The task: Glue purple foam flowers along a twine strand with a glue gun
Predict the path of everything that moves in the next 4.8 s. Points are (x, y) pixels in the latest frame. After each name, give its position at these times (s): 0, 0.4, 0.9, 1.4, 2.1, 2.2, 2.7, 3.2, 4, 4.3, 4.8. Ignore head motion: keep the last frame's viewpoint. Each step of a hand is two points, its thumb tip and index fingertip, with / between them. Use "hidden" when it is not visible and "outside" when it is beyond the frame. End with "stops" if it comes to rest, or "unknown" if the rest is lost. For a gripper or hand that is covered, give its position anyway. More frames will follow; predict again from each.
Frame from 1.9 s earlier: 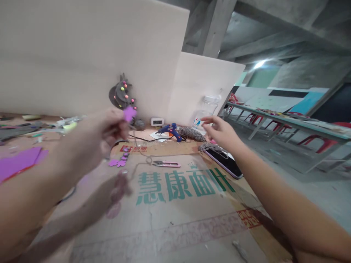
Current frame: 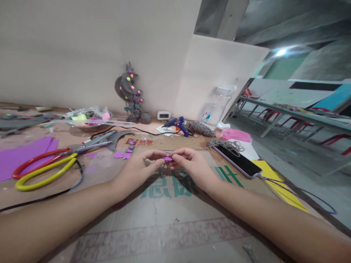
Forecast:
purple foam flower: (168, 158) (164, 157) (162, 155) (165, 157) (164, 157) (164, 157) (164, 156) (158, 150) (160, 150) (161, 150) (158, 147)
twine strand: (171, 170) (170, 173) (163, 172) (169, 175) (170, 175) (170, 175) (172, 175) (170, 174) (174, 173) (173, 173) (169, 170)
blue glue gun: (178, 124) (178, 124) (178, 124) (178, 124) (178, 124) (178, 124) (178, 124) (178, 124) (178, 124) (177, 124) (192, 124)
left hand: (163, 159)/(166, 157) (162, 156)/(160, 150) (159, 155)/(159, 145) (160, 159)/(164, 152) (159, 159)/(164, 152) (160, 159)/(164, 152) (160, 158)/(163, 149) (158, 151)/(160, 151) (157, 150)/(156, 158) (159, 151)/(158, 157) (156, 149)/(155, 156)
right hand: (172, 156)/(172, 156) (171, 159)/(167, 159) (165, 173)/(164, 166) (168, 164)/(164, 159) (175, 157)/(170, 152) (175, 158)/(170, 152) (167, 165)/(168, 171) (173, 170)/(173, 163) (184, 130)/(186, 123) (175, 129)/(179, 126) (183, 131)/(184, 130)

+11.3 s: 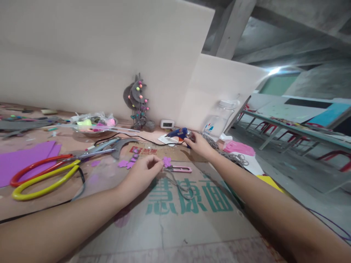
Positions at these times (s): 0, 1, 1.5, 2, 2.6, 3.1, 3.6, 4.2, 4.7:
purple foam flower: (167, 161) (167, 163) (171, 166) (180, 188) (173, 167) (181, 190) (180, 187) stops
twine strand: (180, 188) (175, 185) (174, 186) (176, 177) (188, 170) (175, 179) (185, 168) (176, 194) (176, 193)
left hand: (164, 163)/(161, 170) (165, 163)/(162, 169) (168, 166)/(166, 172) (175, 186)/(177, 191) (168, 170)/(169, 175) (175, 188)/(176, 194) (174, 185)/(175, 191) stops
right hand: (184, 139)/(187, 136) (183, 172)/(181, 172) (185, 159)/(186, 165) (177, 169)/(178, 172) (190, 153)/(191, 160) (176, 172)/(176, 174) (194, 153)/(193, 151) (177, 175)/(171, 167) (174, 178)/(174, 177)

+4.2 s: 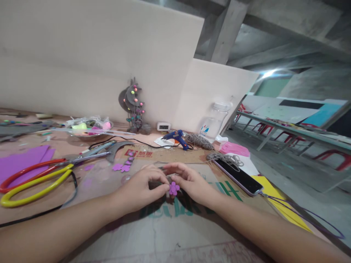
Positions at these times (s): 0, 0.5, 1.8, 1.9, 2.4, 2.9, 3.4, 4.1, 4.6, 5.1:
purple foam flower: (174, 188) (174, 187) (165, 168) (165, 168) (166, 169) (166, 169) (167, 171) (169, 172) (167, 169) (165, 171)
twine strand: (169, 195) (170, 195) (167, 179) (167, 179) (167, 181) (168, 181) (171, 183) (169, 165) (171, 172) (170, 172)
left hand: (168, 187)/(169, 192) (168, 186)/(168, 191) (163, 170)/(160, 179) (163, 172)/(161, 179) (163, 174)/(162, 180) (163, 175)/(162, 181) (164, 175)/(162, 181) (165, 178)/(166, 180) (163, 170)/(162, 177) (162, 171)/(159, 179)
right hand: (170, 177)/(165, 169) (168, 179)/(168, 178) (170, 172)/(172, 173) (169, 173)/(171, 174) (169, 175)/(167, 174) (169, 177)/(165, 175) (173, 173)/(170, 162) (175, 171)/(169, 163) (174, 173)/(171, 164) (175, 174)/(172, 169)

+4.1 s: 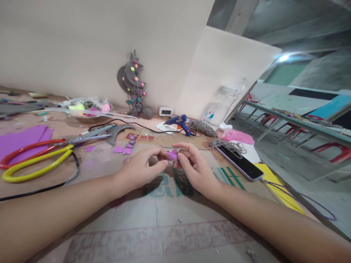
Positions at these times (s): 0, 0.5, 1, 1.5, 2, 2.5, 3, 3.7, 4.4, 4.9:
purple foam flower: (173, 156) (171, 153) (169, 154) (168, 151) (170, 160) (172, 167) (172, 159) stops
twine strand: (173, 149) (174, 155) (174, 156) (173, 160) (172, 166) (170, 157) (176, 151) (176, 152) (170, 154) (169, 153)
left hand: (169, 161)/(170, 163) (166, 153)/(165, 160) (166, 154)/(162, 162) (164, 151)/(161, 158) (166, 160)/(163, 166) (166, 167)/(168, 172) (169, 159)/(167, 167) stops
right hand: (179, 155)/(173, 147) (178, 157)/(175, 148) (179, 157)/(176, 152) (177, 156)/(169, 162) (175, 158)/(170, 158) (172, 161)/(166, 159) (178, 149)/(176, 159) (176, 157)/(176, 158) (179, 162)/(167, 152) (175, 162)/(168, 152)

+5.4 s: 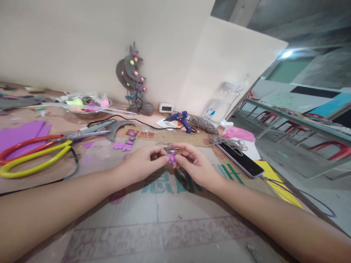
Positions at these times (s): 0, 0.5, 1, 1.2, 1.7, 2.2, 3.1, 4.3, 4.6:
left hand: (169, 158)/(166, 165) (168, 157)/(167, 164) (169, 158)/(169, 165) (169, 159)/(167, 166) (166, 150)/(168, 147) (167, 150)/(169, 145) (168, 153)/(165, 160) (170, 158)/(173, 160) (170, 157)/(171, 161)

